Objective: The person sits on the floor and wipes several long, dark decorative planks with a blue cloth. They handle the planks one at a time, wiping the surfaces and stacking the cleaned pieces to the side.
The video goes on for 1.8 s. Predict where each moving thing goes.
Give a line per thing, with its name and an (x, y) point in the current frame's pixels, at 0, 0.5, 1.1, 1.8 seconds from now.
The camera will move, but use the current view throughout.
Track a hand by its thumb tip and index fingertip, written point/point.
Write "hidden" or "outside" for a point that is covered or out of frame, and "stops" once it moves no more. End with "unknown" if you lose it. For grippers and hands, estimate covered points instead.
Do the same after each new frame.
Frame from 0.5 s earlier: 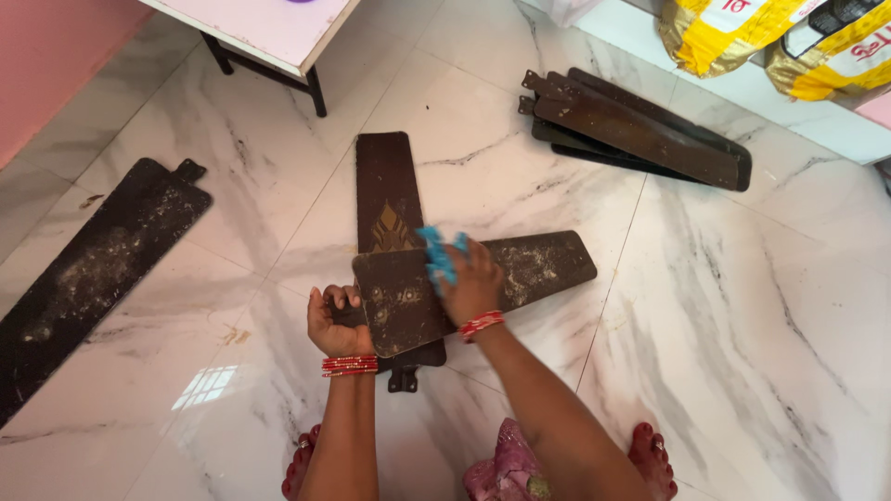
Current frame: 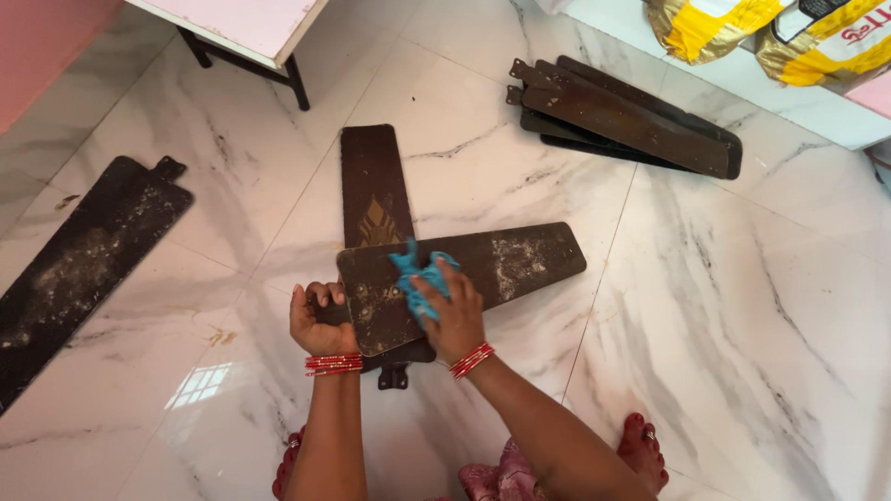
long dark brown fan blade: (454, 281) (452, 272) (439, 257) (442, 261)
blue cloth: (425, 281) (496, 261) (451, 256) (519, 240)
left hand: (294, 286)/(319, 306) (287, 277)/(332, 263) (374, 282)/(370, 269) (376, 285)/(366, 272)
right hand: (425, 311)/(419, 274) (493, 288)/(493, 255) (451, 284)/(447, 248) (515, 261)/(515, 228)

